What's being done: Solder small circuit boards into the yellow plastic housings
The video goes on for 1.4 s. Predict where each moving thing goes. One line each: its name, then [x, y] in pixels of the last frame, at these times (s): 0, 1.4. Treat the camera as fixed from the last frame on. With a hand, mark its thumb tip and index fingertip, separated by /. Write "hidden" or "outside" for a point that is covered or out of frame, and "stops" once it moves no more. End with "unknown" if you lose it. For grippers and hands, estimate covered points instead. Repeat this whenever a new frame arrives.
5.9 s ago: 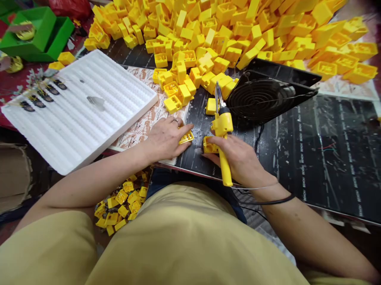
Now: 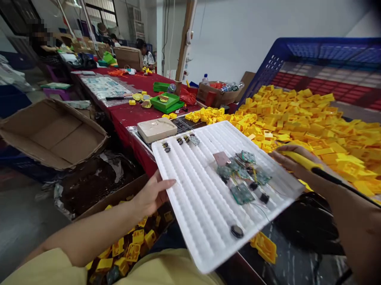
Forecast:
yellow soldering iron: [301, 161] [291, 166]
white ridged foam tray: [223, 190] [237, 209]
left hand: [177, 183]/[172, 164] [202, 145]/[200, 136]

